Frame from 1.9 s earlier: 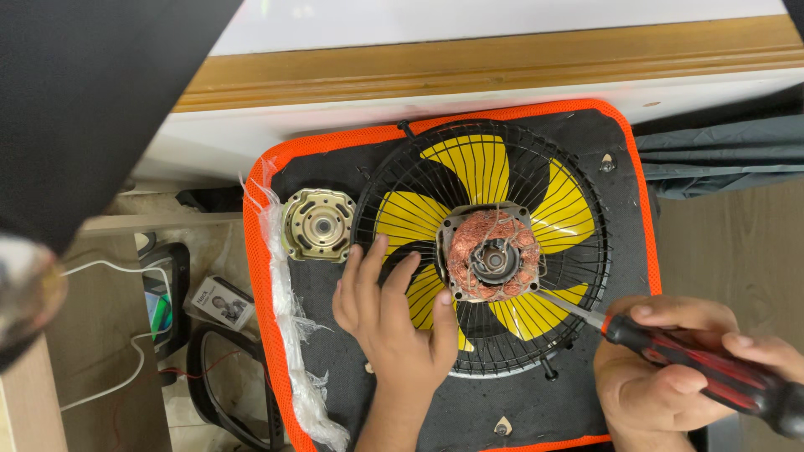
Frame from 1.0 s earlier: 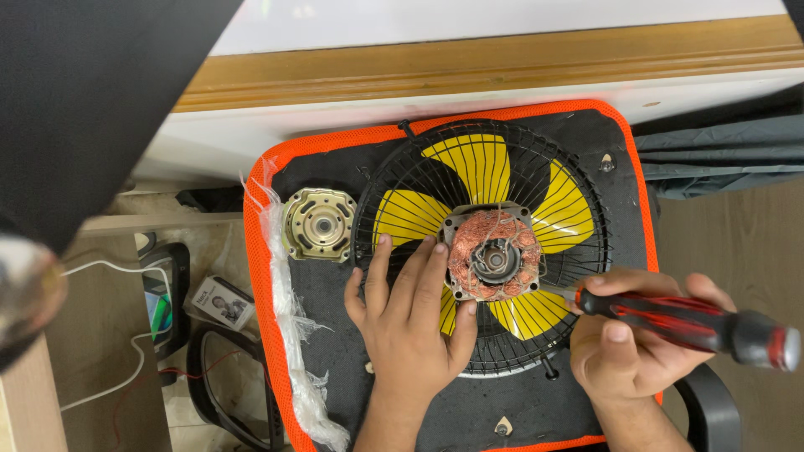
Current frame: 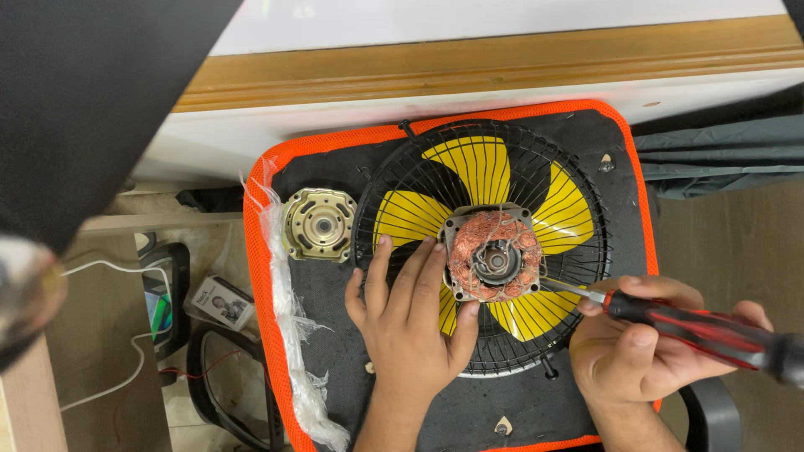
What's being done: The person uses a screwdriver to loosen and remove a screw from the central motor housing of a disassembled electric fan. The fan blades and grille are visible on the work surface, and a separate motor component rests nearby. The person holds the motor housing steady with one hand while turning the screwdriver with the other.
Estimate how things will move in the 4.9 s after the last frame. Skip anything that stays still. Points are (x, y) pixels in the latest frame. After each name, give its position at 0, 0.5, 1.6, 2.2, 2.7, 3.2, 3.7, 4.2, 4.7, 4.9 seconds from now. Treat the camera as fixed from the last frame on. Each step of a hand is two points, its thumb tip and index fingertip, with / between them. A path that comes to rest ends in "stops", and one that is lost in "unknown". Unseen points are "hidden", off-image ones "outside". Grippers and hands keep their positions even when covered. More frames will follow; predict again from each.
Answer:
red and black screwdriver: (678, 325) (691, 343) (686, 370) (687, 350) (691, 325) (692, 358) (698, 313) (691, 335) (691, 342) (692, 318)
yellow-bladed fan with grille and open motor: (489, 251) (487, 251) (496, 257) (496, 257) (499, 258) (505, 257) (502, 260) stops
left hand: (473, 298)/(437, 249) (467, 301)/(435, 248) (472, 307)/(441, 265) (465, 299)/(440, 260) (479, 303)/(434, 269) (483, 305)/(442, 279) (466, 305)/(442, 261) (466, 306)/(444, 256) (468, 307)/(443, 255) (475, 310)/(444, 262)
right hand: (639, 317)/(742, 311) (675, 347)/(793, 347) (650, 360)/(777, 371) (633, 341)/(737, 326) (651, 326)/(737, 306) (658, 362)/(714, 337) (671, 323)/(718, 282) (634, 339)/(691, 296) (630, 326)/(714, 314) (634, 313)/(717, 290)

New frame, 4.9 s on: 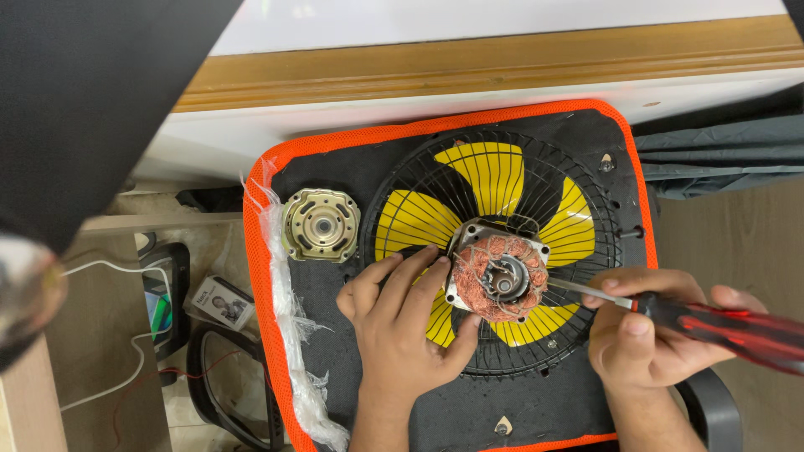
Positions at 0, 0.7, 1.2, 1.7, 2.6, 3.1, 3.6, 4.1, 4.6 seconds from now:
red and black screwdriver: (691, 320) (691, 364) (685, 361) (696, 354) (700, 331) (700, 324) (700, 322) (701, 341) (700, 331)
left hand: (475, 312)/(443, 264) (483, 315)/(442, 264) (467, 310)/(441, 251) (470, 309)/(442, 248) stops
right hand: (633, 314)/(716, 292) (674, 377)/(706, 336) (645, 371)/(692, 329) (750, 399)/(752, 338) (675, 332)/(720, 309) (688, 335)/(712, 291) (678, 329)/(696, 301) (669, 340)/(705, 315) (683, 338)/(707, 298)

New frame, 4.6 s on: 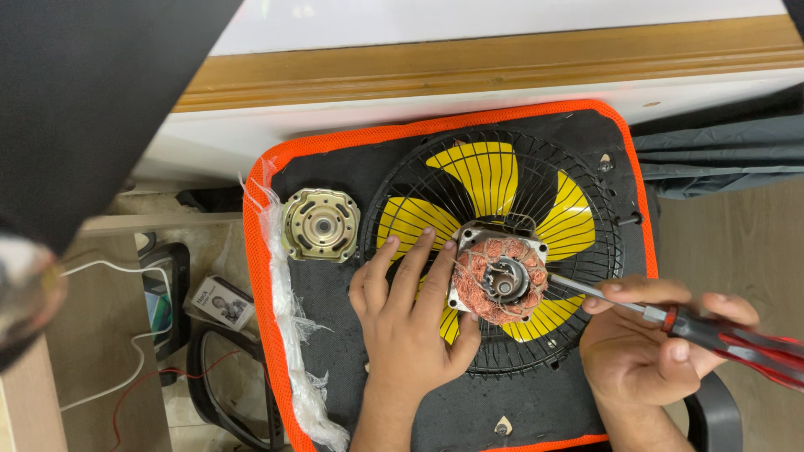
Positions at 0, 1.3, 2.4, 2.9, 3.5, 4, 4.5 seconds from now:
red and black screwdriver: (701, 330) (701, 325) (703, 325) (703, 313) (701, 309) (701, 322) (703, 320)
right hand: (683, 337)/(708, 297) (690, 332)/(707, 287) (683, 325)/(693, 299) (683, 322)/(684, 295) (686, 322)/(693, 290) (692, 331)/(701, 286) (692, 323)/(695, 296)

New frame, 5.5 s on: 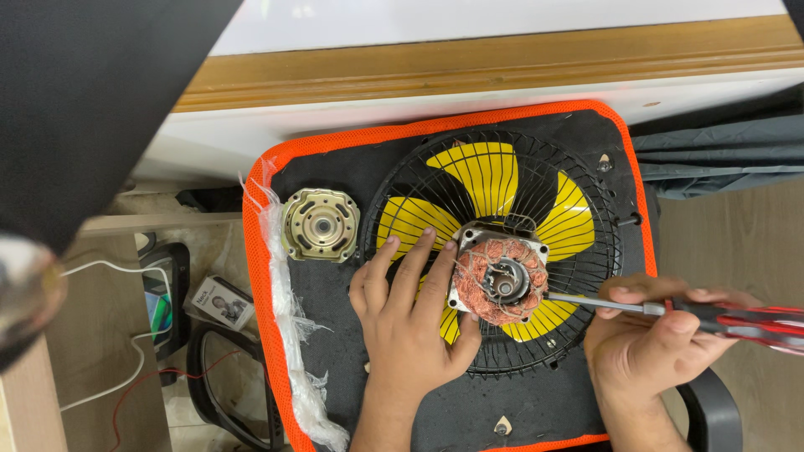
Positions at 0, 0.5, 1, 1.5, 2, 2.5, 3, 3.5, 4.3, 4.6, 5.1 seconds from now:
red and black screwdriver: (703, 316) (701, 309) (701, 323) (701, 327) (701, 334) (699, 332) (698, 324) (700, 314) (700, 311) (700, 323) (699, 321)
right hand: (680, 318)/(689, 299) (681, 316)/(708, 287) (683, 329)/(713, 286) (707, 339)/(717, 304) (700, 337)/(721, 302) (652, 333)/(717, 308) (676, 333)/(705, 290) (693, 330)/(696, 280) (679, 321)/(693, 290) (690, 333)/(697, 291) (685, 322)/(689, 297)

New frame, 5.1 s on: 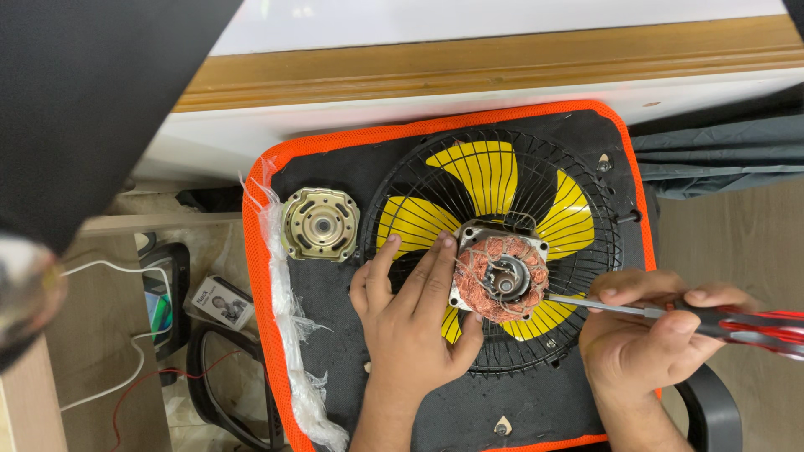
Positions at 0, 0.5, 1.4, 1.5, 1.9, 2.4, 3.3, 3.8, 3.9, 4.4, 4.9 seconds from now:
right hand: (686, 321)/(691, 296) (673, 321)/(693, 298) (697, 333)/(701, 294) (695, 333)/(702, 291) (684, 323)/(694, 302) (676, 322)/(694, 302) (689, 337)/(699, 295) (677, 323)/(692, 304) (682, 329)/(696, 300) (680, 321)/(692, 302) (675, 319)/(694, 294)

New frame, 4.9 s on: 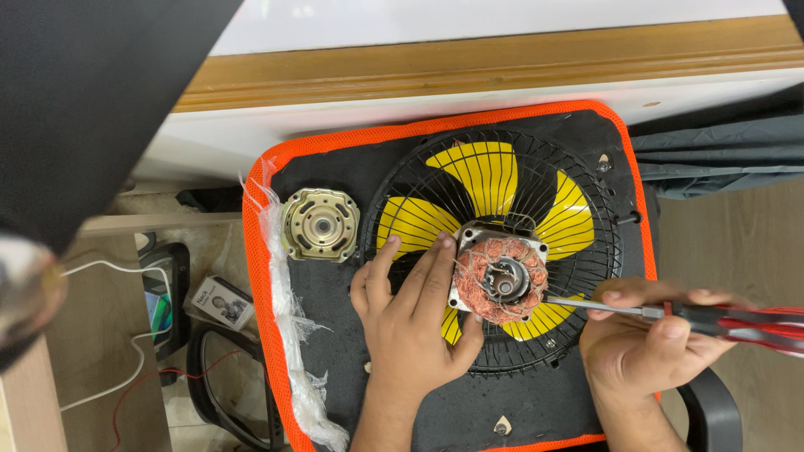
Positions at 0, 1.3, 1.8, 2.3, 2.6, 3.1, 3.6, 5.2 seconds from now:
red and black screwdriver: (701, 319) (701, 330) (701, 326) (700, 321) (700, 335) (701, 322) (701, 335) (701, 327)
right hand: (675, 319)/(693, 294) (706, 349)/(700, 295) (682, 326)/(687, 302) (686, 331)/(691, 295) (675, 327)/(684, 306) (682, 333)/(692, 297) (699, 351)/(688, 305) (677, 328)/(684, 307)

